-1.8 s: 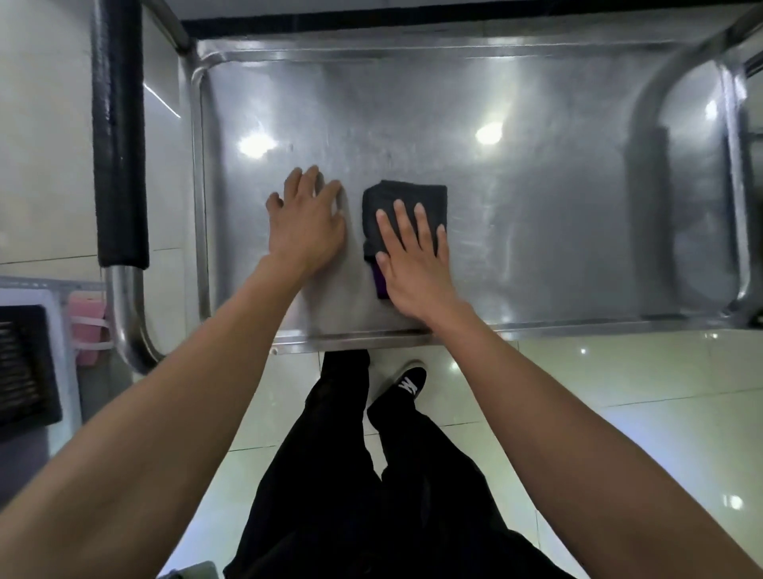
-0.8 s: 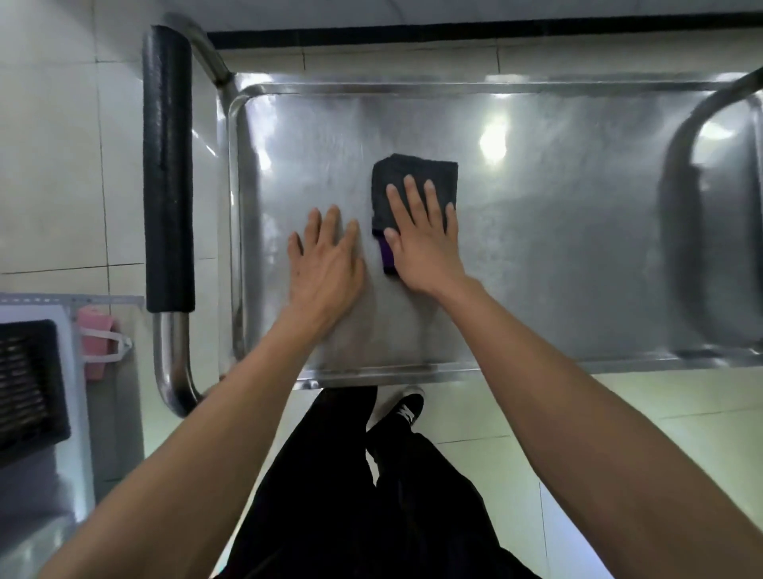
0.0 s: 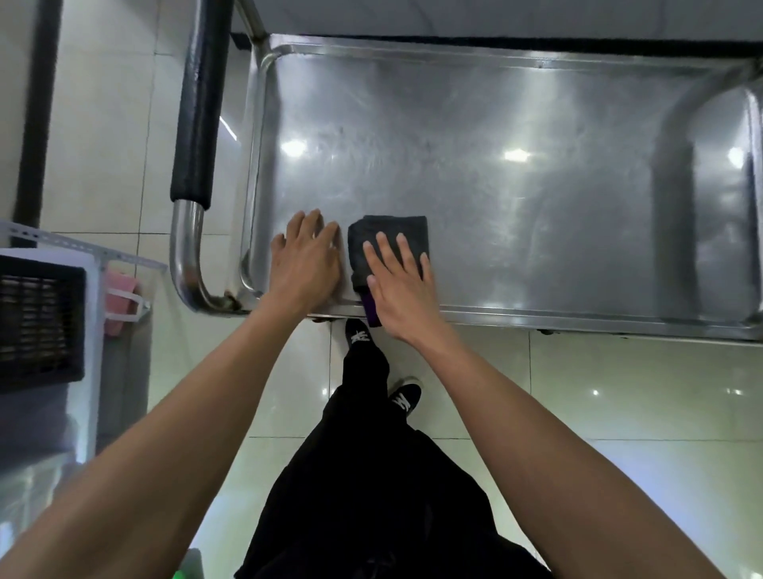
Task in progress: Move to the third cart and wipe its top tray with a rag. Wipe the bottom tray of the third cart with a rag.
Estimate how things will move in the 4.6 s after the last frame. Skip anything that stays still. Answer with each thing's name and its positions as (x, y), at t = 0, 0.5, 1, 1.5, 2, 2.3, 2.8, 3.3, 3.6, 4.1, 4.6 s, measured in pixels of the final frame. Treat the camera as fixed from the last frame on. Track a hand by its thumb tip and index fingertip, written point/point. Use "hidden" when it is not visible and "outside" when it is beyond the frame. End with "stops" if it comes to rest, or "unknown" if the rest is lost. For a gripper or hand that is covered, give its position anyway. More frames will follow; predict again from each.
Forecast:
dark grey and purple rag: (387, 260) (379, 142) (373, 62) (331, 153) (310, 284) (286, 262) (304, 119) (331, 76) (398, 117) (452, 256) (447, 313)
left hand: (331, 248)/(331, 225) (336, 204)/(334, 188) (342, 210)/(333, 187) (337, 278)/(324, 265) (317, 351)/(303, 342) (313, 331)/(299, 316) (330, 221)/(321, 216) (348, 209)/(333, 200) (354, 207)/(343, 204) (363, 283)/(361, 263) (356, 377)/(357, 350)
right hand: (375, 275)/(373, 241) (367, 156)/(365, 123) (362, 82)/(355, 51) (330, 175)/(309, 149) (317, 305)/(287, 290) (295, 278)/(266, 267) (306, 133)/(283, 118) (323, 95)/(309, 72) (381, 145)/(381, 109) (434, 283)/(438, 247) (441, 337)/(434, 304)

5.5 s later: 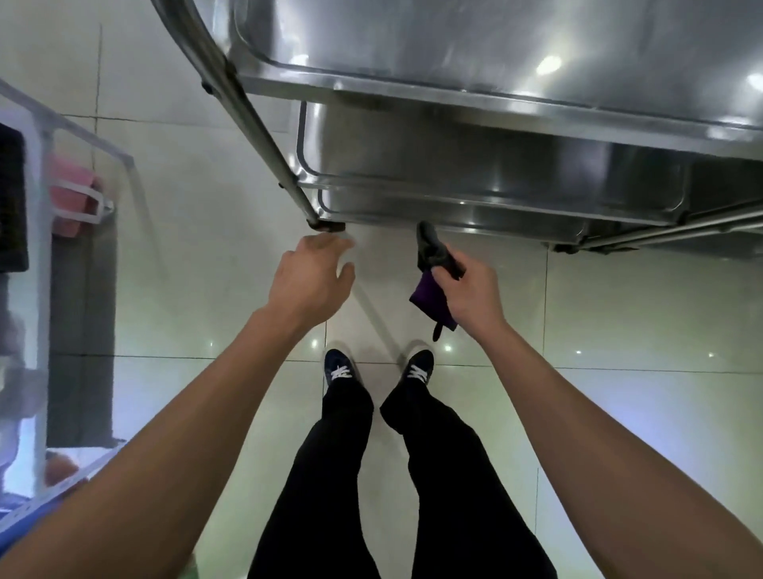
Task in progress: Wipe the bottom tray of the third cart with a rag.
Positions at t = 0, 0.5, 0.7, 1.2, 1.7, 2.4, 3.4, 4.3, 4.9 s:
dark grey and purple rag: (435, 275) (428, 164) (405, 161) (397, 146) (364, 148) (359, 145) (530, 167) (395, 130) (340, 105)
left hand: (346, 262)/(347, 240) (357, 192)/(358, 174) (346, 189)/(347, 177) (334, 189)/(338, 176) (324, 199)/(325, 185) (339, 201)/(342, 198) (442, 179)/(440, 173) (343, 168)/(341, 162) (338, 169)/(333, 173)
right hand: (436, 267)/(431, 245) (430, 157)/(438, 135) (395, 156)/(397, 137) (390, 156)/(388, 129) (352, 158)/(346, 133) (348, 156)/(343, 128) (520, 169)/(528, 145) (382, 134)/(379, 110) (328, 113)/(320, 89)

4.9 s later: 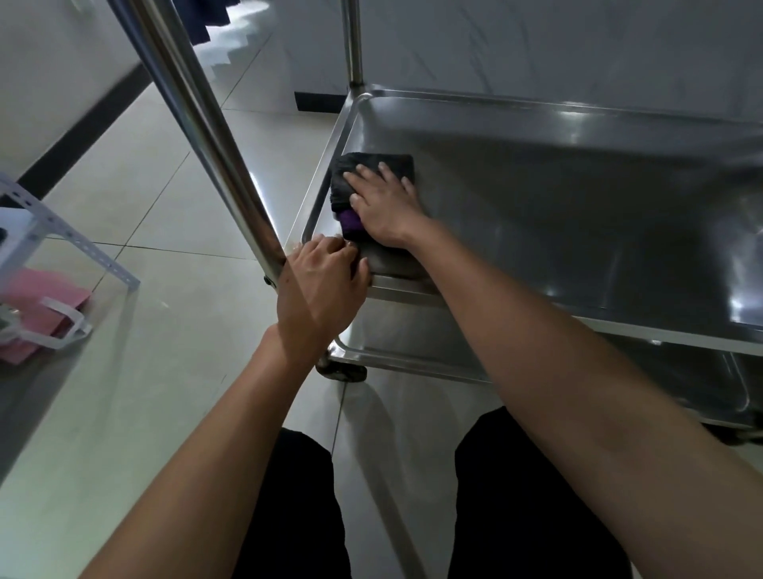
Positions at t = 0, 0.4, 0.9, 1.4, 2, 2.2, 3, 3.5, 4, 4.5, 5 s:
dark grey and purple rag: (371, 189) (461, 200) (649, 227) (644, 275) (640, 278) (638, 277) (638, 271) outside outside outside (664, 231)
left hand: (358, 256)/(349, 268) (408, 246)/(405, 254) (546, 252)/(531, 252) (549, 255)/(529, 258) (570, 289)/(556, 287) (567, 292)/(558, 284) (577, 285)/(571, 273) (723, 293)/(686, 278) outside outside/(750, 295) (599, 259)/(580, 261)
right hand: (353, 193)/(347, 172) (444, 200)/(439, 178) (636, 223)/(631, 201) (628, 277)/(622, 245) (628, 281)/(630, 250) (628, 278)/(624, 255) (617, 265)/(616, 232) (755, 277)/(743, 242) outside outside (650, 230)/(648, 202)

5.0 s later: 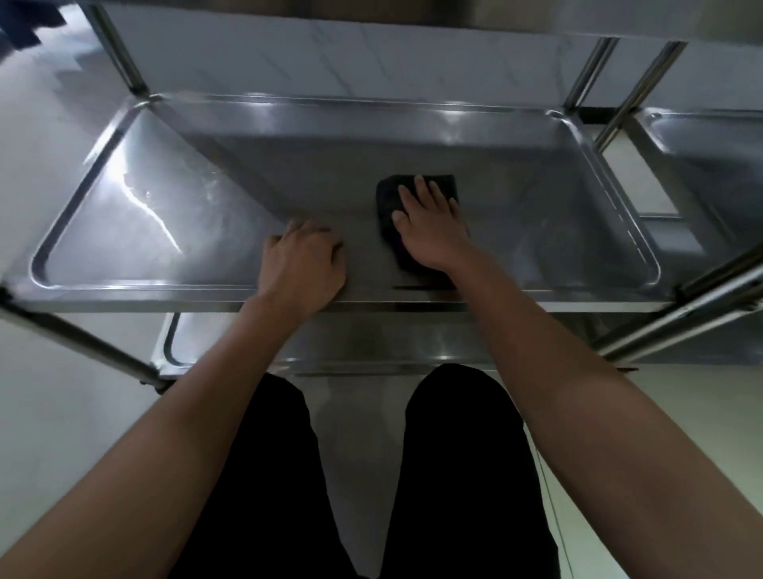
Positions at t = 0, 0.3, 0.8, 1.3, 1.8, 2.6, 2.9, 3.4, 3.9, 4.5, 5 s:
dark grey and purple rag: (416, 211) (359, 203) (467, 200) (598, 214) (535, 195) (304, 180) (312, 192) (435, 213) (562, 223) (593, 260) (495, 250)
left hand: (336, 244)/(335, 247) (332, 246)/(338, 248) (433, 244)/(426, 249) (540, 245)/(525, 247) (456, 230)/(451, 233) (285, 234)/(290, 235) (300, 230)/(302, 245) (408, 238)/(401, 246) (488, 251)/(479, 254) (484, 253)/(480, 253) (431, 232)/(438, 234)
right hand: (398, 211)/(404, 186) (343, 201)/(345, 180) (456, 194)/(459, 176) (590, 205)/(594, 189) (522, 187)/(528, 168) (288, 179)/(288, 161) (301, 194)/(299, 173) (423, 209)/(427, 188) (552, 215)/(556, 197) (585, 254)/(589, 233) (476, 247)/(486, 222)

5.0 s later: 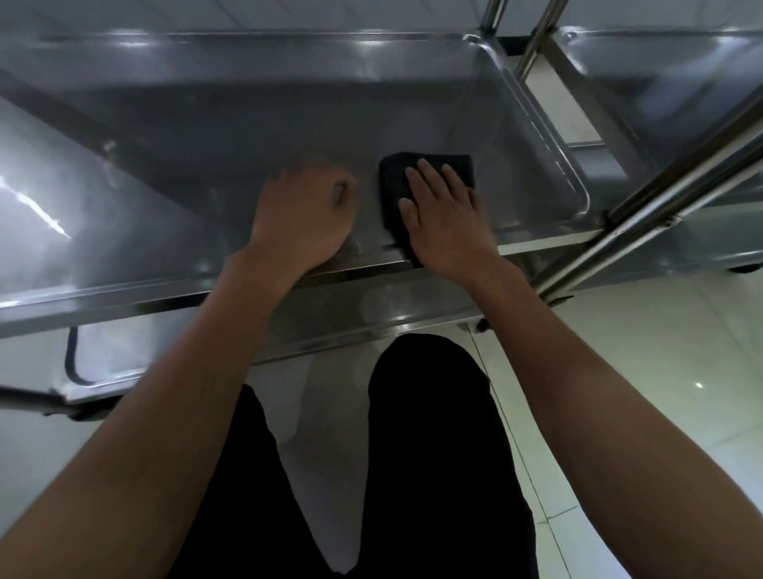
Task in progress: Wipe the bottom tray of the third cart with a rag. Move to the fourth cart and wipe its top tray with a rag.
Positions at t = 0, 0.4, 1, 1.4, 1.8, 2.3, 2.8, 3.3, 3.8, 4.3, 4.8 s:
dark grey and purple rag: (426, 198) (338, 185) (332, 243) (301, 300) hidden hidden hidden hidden hidden hidden outside
left hand: (349, 186)/(359, 188) (277, 200)/(273, 222) (238, 253)/(269, 279) (151, 280)/(206, 287) unknown
right hand: (405, 198)/(413, 168) (311, 192)/(321, 154) (319, 258)/(326, 230) (309, 274)/(302, 239) unknown

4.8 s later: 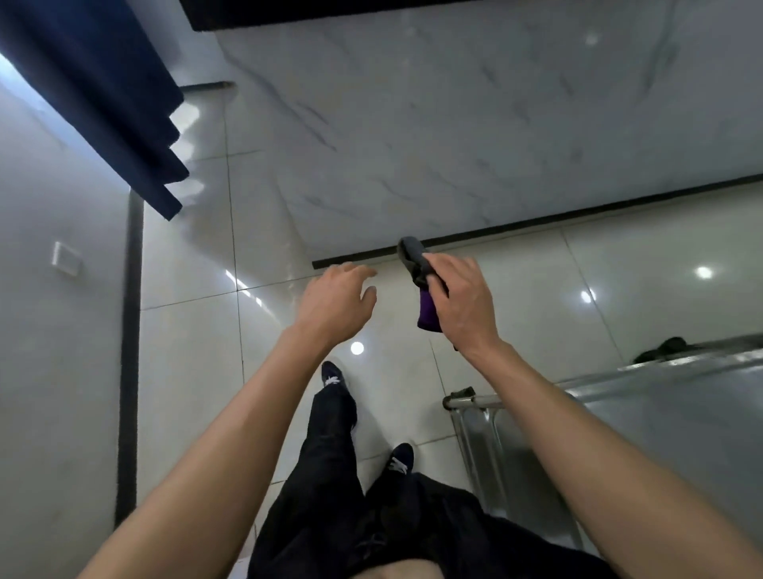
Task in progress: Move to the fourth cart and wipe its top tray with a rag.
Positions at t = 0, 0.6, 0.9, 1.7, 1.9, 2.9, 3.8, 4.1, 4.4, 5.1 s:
dark grey and purple rag: (422, 282) (512, 204) (589, 193) (728, 213) (744, 235) (753, 289) (716, 356) (701, 373) (697, 378) (723, 377)
left hand: (370, 285)/(370, 270) (467, 187)/(473, 182) (553, 170)/(558, 168) (723, 166)/(729, 175) (751, 190)/(754, 201) outside (737, 332)/(733, 343) (719, 348)/(717, 358) (714, 350)/(713, 358) (739, 341)/(739, 350)
right hand: (436, 276)/(431, 256) (525, 203)/(529, 189) (602, 195)/(607, 183) (741, 217)/(753, 212) (755, 241)/outside (758, 294)/outside (719, 359)/(724, 373) (715, 374)/(714, 387) (705, 374)/(715, 388) (728, 371)/(745, 390)

